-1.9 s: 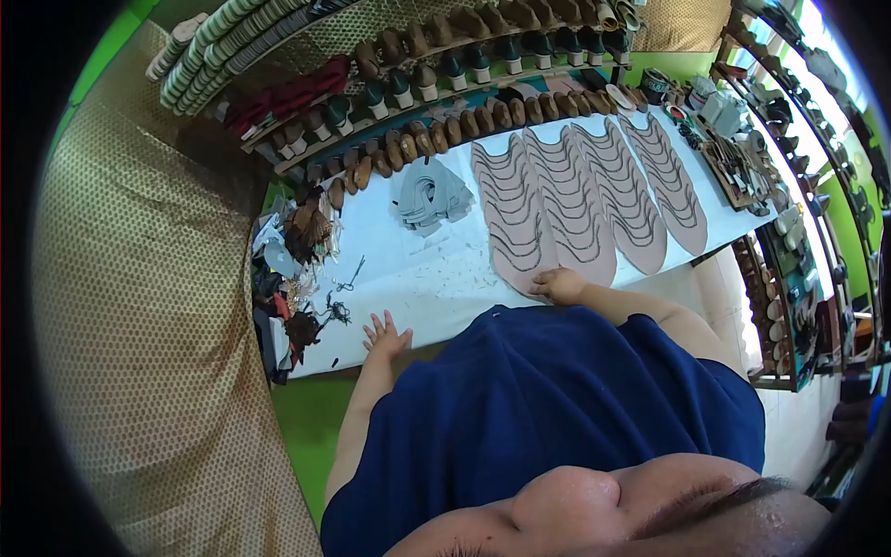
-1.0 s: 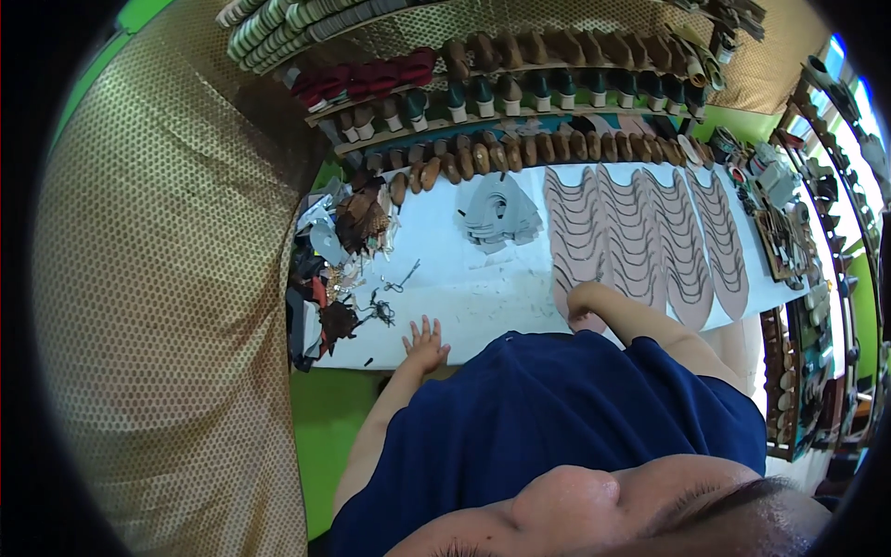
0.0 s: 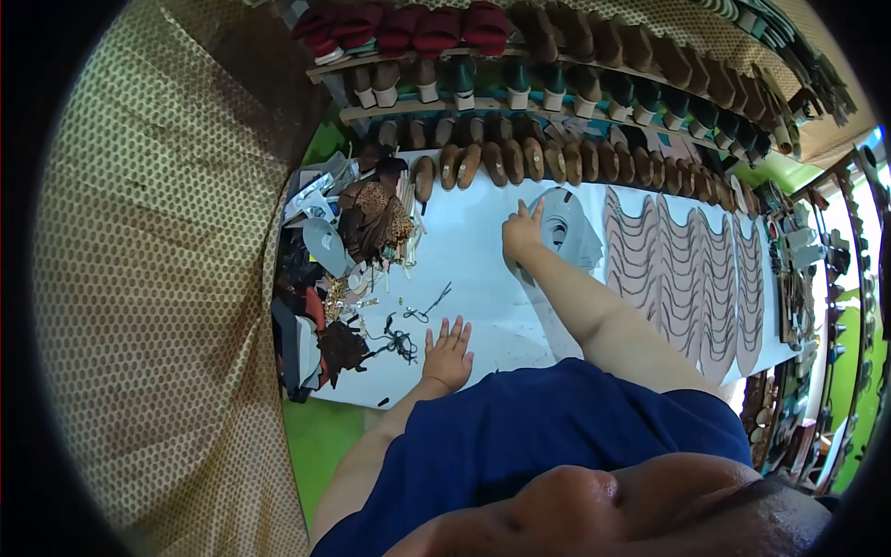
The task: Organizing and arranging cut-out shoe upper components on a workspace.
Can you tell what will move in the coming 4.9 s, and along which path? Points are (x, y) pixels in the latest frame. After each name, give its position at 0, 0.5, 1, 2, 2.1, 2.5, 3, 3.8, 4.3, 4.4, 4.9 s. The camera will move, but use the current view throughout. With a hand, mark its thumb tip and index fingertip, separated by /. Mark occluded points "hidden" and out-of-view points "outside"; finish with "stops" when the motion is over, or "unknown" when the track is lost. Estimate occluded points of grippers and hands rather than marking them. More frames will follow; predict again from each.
stack of gray shoe upper cut-outs: (568, 234) (568, 234) (568, 234) (568, 234) (568, 234) (568, 234) (568, 234) (568, 234) (568, 234) (547, 239) (547, 237)
gray U-shaped shoe upper: hidden hidden hidden hidden hidden (549, 215) (546, 215) (498, 342) stops
small dark leather tab: (488, 232) (470, 234) (423, 210) hidden hidden hidden hidden hidden hidden hidden hidden
right hand: (508, 235)/(512, 233) (476, 238)/(475, 234) (434, 214)/(425, 206) (407, 276)/(399, 265) (455, 232)/(453, 219) (565, 201)/(571, 185) (571, 207)/(574, 194) (499, 326)/(484, 315) (568, 215)/(595, 203) (556, 223)/(578, 210) (557, 218)/(566, 219)

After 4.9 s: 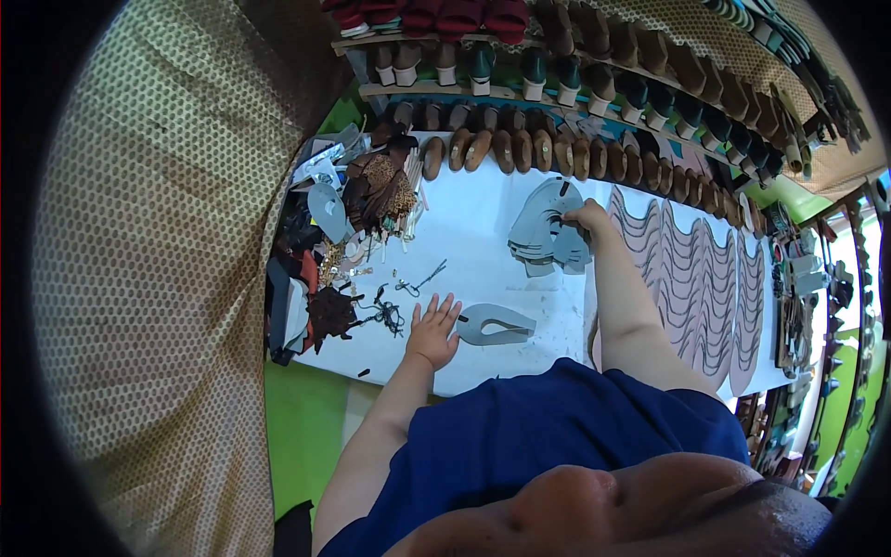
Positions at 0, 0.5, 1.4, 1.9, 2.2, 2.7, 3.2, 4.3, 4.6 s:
stack of gray shoe upper cut-outs: (548, 227) (518, 212) (447, 214) stops
gray U-shaped shoe upper: (489, 323) (489, 323) (489, 323) (492, 339) (493, 333) (503, 330) (547, 304) (484, 343) (484, 343)
right hand: (561, 212)/(571, 215) (518, 203)/(525, 193) (471, 257)/(473, 228) (516, 332)/(511, 305) (567, 323)/(571, 294) (628, 339)/(637, 314) (639, 348)/(641, 336) (459, 348)/(458, 336) (398, 324)/(398, 317)

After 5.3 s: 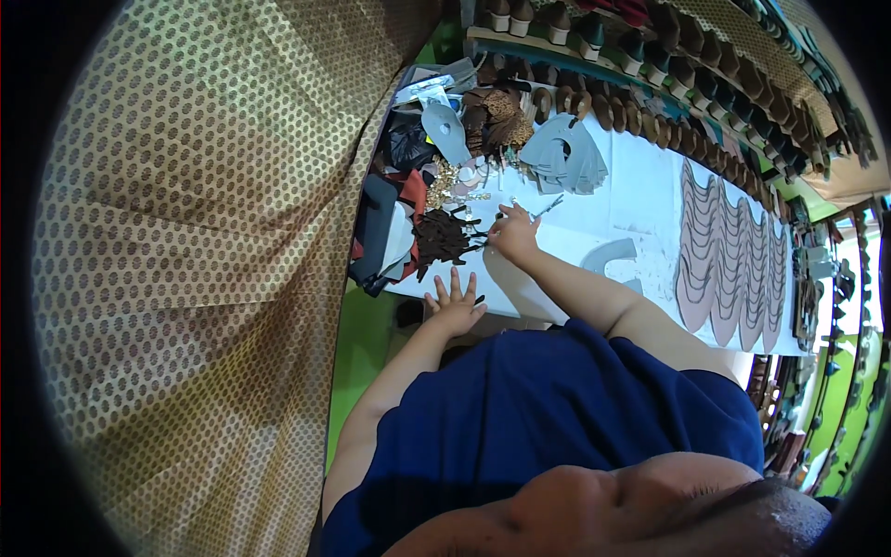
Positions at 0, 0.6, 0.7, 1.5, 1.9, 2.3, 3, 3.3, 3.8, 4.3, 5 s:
gray U-shaped shoe upper: (599, 263) (599, 263) (599, 263) (599, 263) (605, 279) (606, 280) (608, 278) (615, 272) (610, 269) stops
small dark leather tab: (484, 235) (593, 265) (593, 266) (588, 264) (595, 260) (591, 259) (588, 268) (592, 264) (588, 268) (584, 271) (595, 265)
left hand: (487, 308)/(473, 275) (475, 311)/(462, 276) (474, 311)/(462, 276) (519, 298)/(507, 267) (572, 287)/(564, 276) (571, 276)/(565, 276) (573, 277)/(570, 272) (581, 273)/(579, 268) (578, 275)/(573, 277) (572, 280)/(568, 284) (572, 277)/(558, 251)
right hand: (493, 239)/(494, 236) (600, 264)/(596, 262) (601, 266)/(597, 264) (592, 264)/(581, 251) (599, 282)/(584, 268) (598, 288)/(581, 271) (600, 286)/(583, 271) (608, 285)/(592, 269) (604, 285)/(591, 269) (602, 286)/(589, 270) (602, 273)/(591, 238)

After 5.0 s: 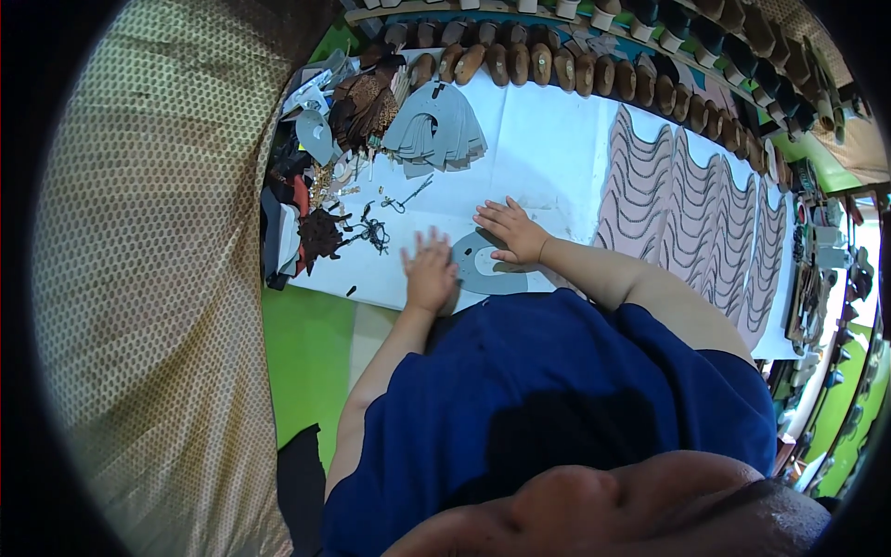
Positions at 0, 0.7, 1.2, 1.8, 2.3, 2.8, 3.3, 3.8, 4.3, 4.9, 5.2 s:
small dark leather tab: hidden hidden hidden hidden (411, 257) (466, 279) (477, 270) (474, 270) (472, 270) (471, 275) (472, 279)
left hand: (454, 261)/(441, 234) (362, 261)/(339, 240) (365, 225)/(365, 217) (328, 209)/(328, 203) (401, 256)/(402, 253) (449, 287)/(456, 268) (453, 298)/(474, 270) (457, 293)/(475, 267) (461, 271)/(456, 252) (470, 272)/(455, 268) (466, 272)/(468, 269)
right hand: (490, 256)/(476, 217) (493, 247)/(487, 210) (497, 244)/(494, 209) (495, 239)/(491, 207) (420, 265)/(418, 254) (470, 286)/(474, 283) (484, 273)/(488, 272) (486, 284)/(483, 272) (478, 296)/(478, 275) (477, 294)/(476, 270) (480, 293)/(481, 276)

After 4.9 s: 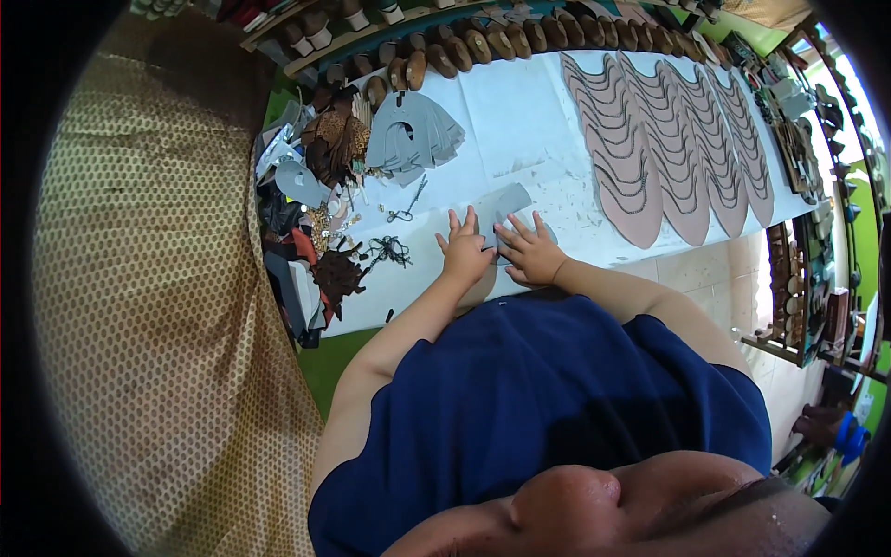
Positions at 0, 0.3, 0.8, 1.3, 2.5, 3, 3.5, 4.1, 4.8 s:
left hand: (495, 253)/(480, 255) (492, 254)/(493, 252) (496, 253)/(492, 248) (487, 249)/(483, 247) (488, 252)/(481, 247) (481, 250)/(480, 249) (473, 246)/(473, 243) (487, 263)/(491, 229) (489, 264)/(491, 227)

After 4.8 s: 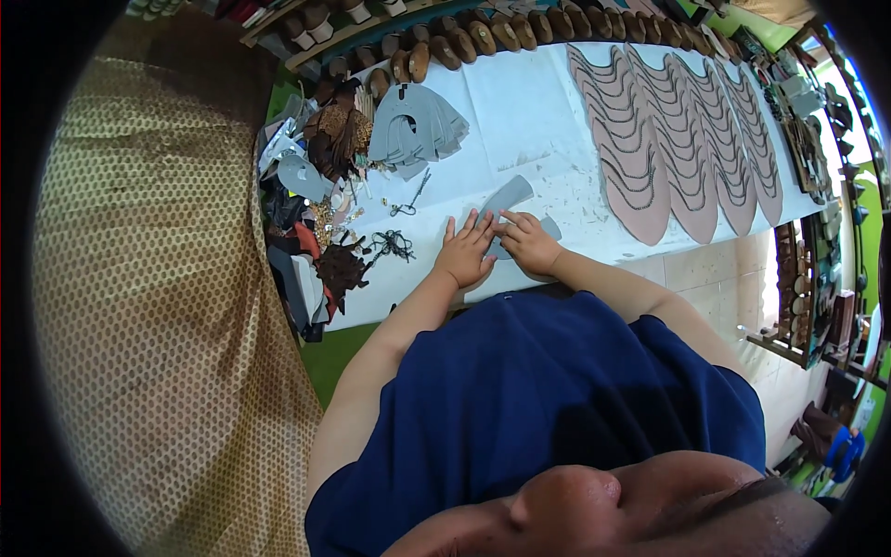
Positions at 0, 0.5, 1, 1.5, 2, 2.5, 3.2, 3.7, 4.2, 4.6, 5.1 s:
gray U-shaped shoe upper: (500, 219) (497, 224) (496, 222) (497, 216) (496, 216) (501, 207) (519, 84) stops
gray U-shaped shoe upper: hidden hidden hidden hidden hidden hidden hidden hidden (402, 119) (419, 141) (526, 201)
small dark leather tab: (492, 221) (492, 221) hidden hidden hidden (502, 212) (509, 85) (504, 81) (498, 76) stops
left hand: (493, 258)/(495, 221) (475, 242)/(463, 206) (469, 241)/(456, 208) (431, 269)/(409, 240) (436, 267)/(413, 237) (433, 269)/(411, 240) (430, 281)/(409, 250) (430, 283)/(411, 252) (430, 282)/(412, 252) (432, 276)/(413, 245) unknown
right hand: (509, 248)/(502, 239) (509, 256)/(498, 226) (499, 265)/(489, 223) (495, 273)/(482, 231) (489, 238)/(465, 226) (517, 189)/(505, 186) (521, 74)/(520, 73) (485, 85)/(482, 72) (416, 106)/(414, 101) (434, 128)/(426, 124) (504, 199)/(498, 199)

